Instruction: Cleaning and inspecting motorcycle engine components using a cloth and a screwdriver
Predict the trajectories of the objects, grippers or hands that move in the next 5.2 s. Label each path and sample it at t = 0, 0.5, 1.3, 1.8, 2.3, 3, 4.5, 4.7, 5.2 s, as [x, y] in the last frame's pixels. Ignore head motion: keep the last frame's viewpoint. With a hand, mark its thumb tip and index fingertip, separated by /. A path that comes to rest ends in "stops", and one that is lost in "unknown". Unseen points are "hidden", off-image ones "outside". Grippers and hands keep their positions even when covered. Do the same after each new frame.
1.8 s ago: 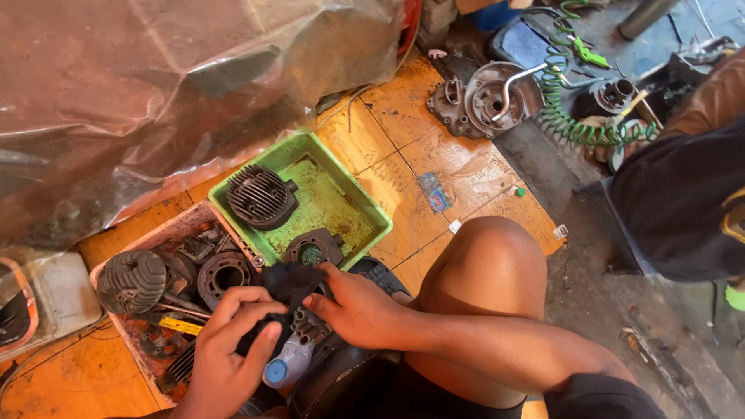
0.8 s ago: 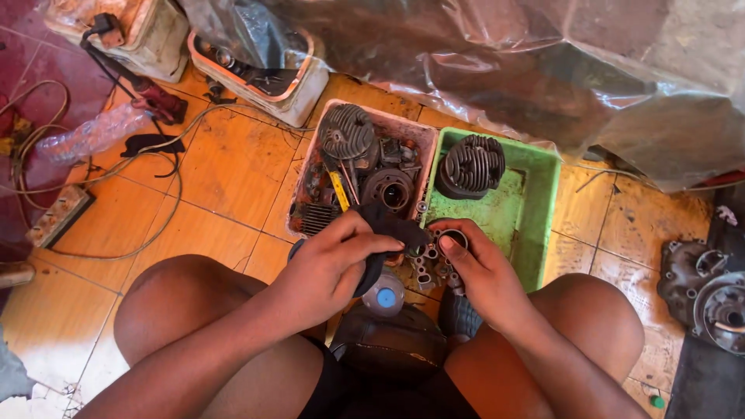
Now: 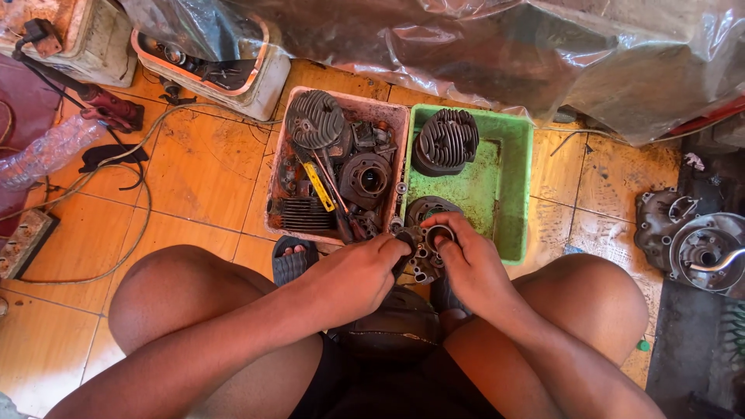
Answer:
black cloth: [399, 253] [349, 233] [465, 209] [387, 221] [387, 216] [441, 250] [391, 234] [388, 248] [338, 189]
grey metal carburetor body: [426, 253] [467, 220] [491, 208] [504, 201] [480, 201] [450, 271] [415, 257] [409, 253] [449, 218]
left hand: [388, 266]/[400, 252] [302, 210]/[329, 190] [447, 247]/[479, 227] [365, 159]/[364, 143] [366, 176]/[364, 177] [428, 249]/[463, 251] [355, 259]/[405, 233] [356, 256]/[402, 247] [281, 146]/[313, 150]
right hand: [442, 241]/[423, 224] [477, 210]/[451, 204] [471, 215]/[456, 214] [518, 190]/[491, 199] [501, 197]/[477, 211] [467, 254]/[458, 247] [425, 242]/[422, 240] [413, 234]/[409, 243] [472, 202]/[440, 200]

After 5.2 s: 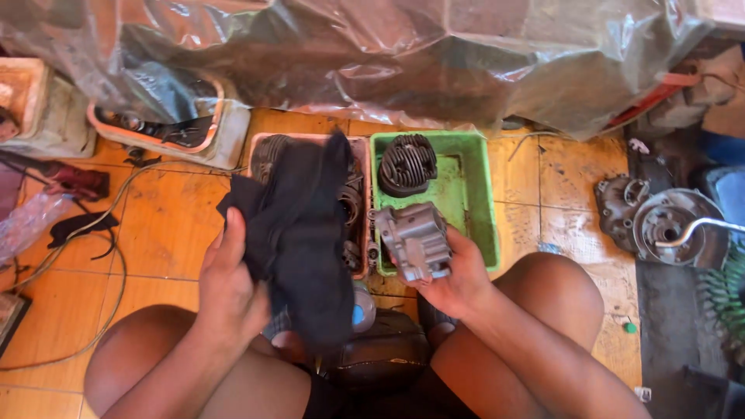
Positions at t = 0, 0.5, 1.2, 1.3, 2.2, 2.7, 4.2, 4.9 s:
black cloth: [299, 233] [377, 229] [337, 316] [335, 311] [335, 323] [395, 302] [316, 216] [253, 168]
grey metal carburetor body: [412, 241] [435, 243] [387, 259] [376, 253] [368, 233] [395, 254] [245, 214] [228, 202]
left hand: [237, 203]/[270, 200] [389, 264]/[423, 252] [369, 226]/[372, 201] [379, 237]/[365, 207] [345, 193]/[350, 190] [395, 332]/[393, 212] [160, 197]/[232, 184] [182, 190]/[232, 178]
right hand: [431, 222]/[401, 226] [438, 213]/[432, 210] [393, 238]/[374, 221] [396, 232]/[380, 200] [412, 200]/[372, 194] [436, 196]/[429, 217] [345, 178]/[349, 179] [315, 168]/[315, 173]

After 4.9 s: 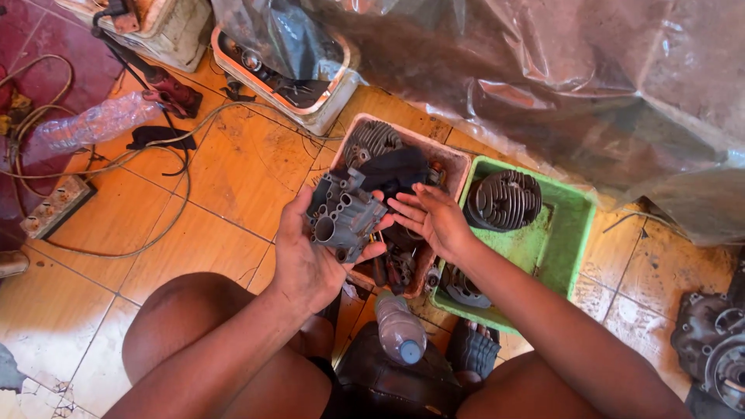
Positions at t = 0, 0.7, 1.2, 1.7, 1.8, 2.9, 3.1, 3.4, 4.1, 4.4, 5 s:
grey metal carburetor body: [345, 214] [384, 267] [423, 246] [438, 241] [439, 241] [418, 278] [427, 290] [444, 308] [449, 318] [441, 314] [440, 360]
small silver carburetor cover: hidden hidden hidden hidden hidden [497, 278] [503, 324] [478, 349] [457, 334] [467, 339] [457, 356]
left hand: [306, 187]/[357, 189] [348, 246]/[410, 232] [396, 216]/[441, 221] [418, 206]/[451, 214] [418, 204]/[450, 213] [394, 238]/[422, 238] [403, 248]/[431, 248] [433, 265]/[459, 262] [450, 272]/[477, 272] [441, 267]/[469, 272] [464, 306]/[467, 345]
right hand: [419, 185]/[412, 186] [453, 250]/[446, 252] [434, 292]/[441, 269] [418, 295]/[430, 267] [412, 294]/[428, 270] [472, 296]/[517, 272] [481, 344]/[529, 321] [462, 369]/[501, 352] [440, 350]/[461, 332] [464, 362]/[485, 335] [491, 379]/[459, 363]

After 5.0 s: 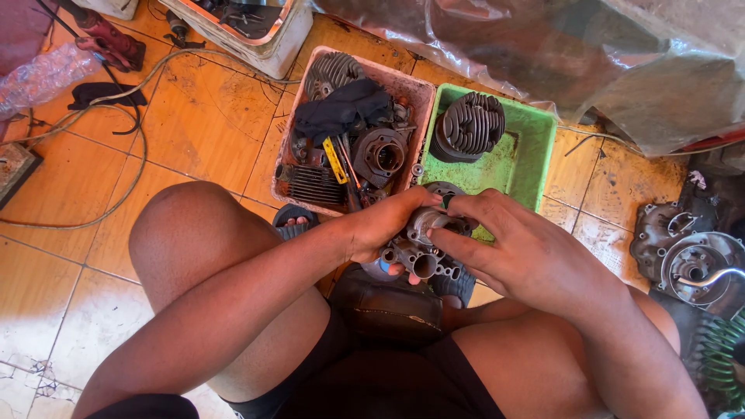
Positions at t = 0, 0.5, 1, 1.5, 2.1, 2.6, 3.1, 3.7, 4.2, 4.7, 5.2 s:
grey metal carburetor body: [419, 250] [419, 244] [434, 248] [444, 284] [432, 283] [415, 274] [409, 269] [433, 270] [423, 268] [389, 257] [382, 215]
small silver carburetor cover: [432, 227] [452, 219] [462, 225] [510, 272] [484, 267] [470, 252] [466, 244] [467, 243] [445, 237] [394, 226] [379, 190]
left hand: [436, 195]/[443, 234] [436, 194]/[455, 238] [454, 200]/[472, 250] [476, 238]/[473, 302] [467, 233]/[462, 293] [441, 222]/[445, 259] [428, 215]/[438, 262] [454, 217]/[470, 265] [439, 211]/[466, 260] [388, 220]/[407, 216] [381, 197]/[402, 190]
right hand: [465, 244]/[434, 229] [482, 236]/[458, 217] [491, 246]/[466, 223] [519, 286]/[505, 274] [492, 282]/[478, 271] [477, 262]/[453, 254] [472, 256]/[448, 246] [488, 252]/[483, 227] [471, 245]/[462, 216] [418, 230]/[404, 198] [446, 168]/[448, 158]

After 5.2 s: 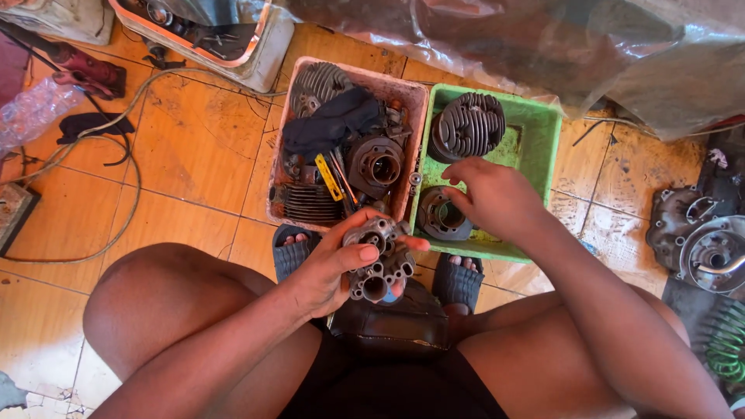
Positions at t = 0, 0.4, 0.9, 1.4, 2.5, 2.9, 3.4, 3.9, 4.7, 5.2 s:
grey metal carburetor body: [378, 268] [378, 255] [367, 251] [368, 246] [361, 231] [360, 227] [354, 225] [346, 221] [350, 221] [381, 234]
small silver carburetor cover: [374, 240] [373, 229] [361, 226] [363, 221] [354, 208] [352, 206] [347, 203] [335, 198] [339, 198] [368, 208]
left hand: [375, 254]/[399, 233] [376, 245]/[396, 221] [368, 239]/[388, 216] [368, 235]/[386, 219] [353, 218]/[378, 206] [351, 213]/[376, 203] [346, 208]/[370, 198] [334, 200]/[356, 193] [344, 204]/[362, 194] [355, 203]/[382, 193]
right hand: [447, 190]/[449, 178] [427, 204]/[428, 192] [433, 179]/[436, 170] [433, 156]/[429, 148] [423, 157]/[429, 153] [423, 159]/[429, 151] [427, 159]/[434, 151] [433, 152]/[435, 148] [419, 158]/[426, 156] [399, 251]/[402, 238]

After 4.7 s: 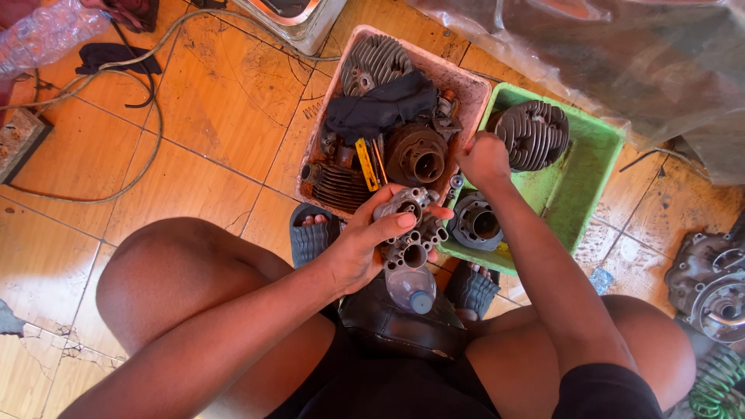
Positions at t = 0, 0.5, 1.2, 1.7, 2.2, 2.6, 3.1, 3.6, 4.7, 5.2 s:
grey metal carburetor body: [412, 236] [451, 262] [500, 309] [490, 298] [493, 300] [474, 283] [413, 208] [369, 189] [328, 153] [354, 187]
small silver carburetor cover: [404, 208] [443, 231] [502, 289] [492, 280] [485, 285] [463, 266] [385, 177] [339, 162] [294, 115] [315, 160]
left hand: [413, 220]/[427, 206] [434, 228]/[457, 214] [487, 284]/[508, 256] [478, 273]/[493, 251] [472, 281]/[502, 249] [470, 285]/[477, 239] [392, 180]/[412, 157] [342, 161]/[362, 145] [279, 102]/[337, 87] [300, 130]/[341, 117]
right hand: [463, 155]/[470, 155] [480, 293]/[486, 279] [496, 362]/[505, 347] [490, 343]/[503, 335] [485, 341]/[493, 338] [467, 317]/[482, 325] [442, 226]/[439, 208] [373, 232]/[386, 199] [382, 218]/[381, 210] [412, 168]/[410, 170]

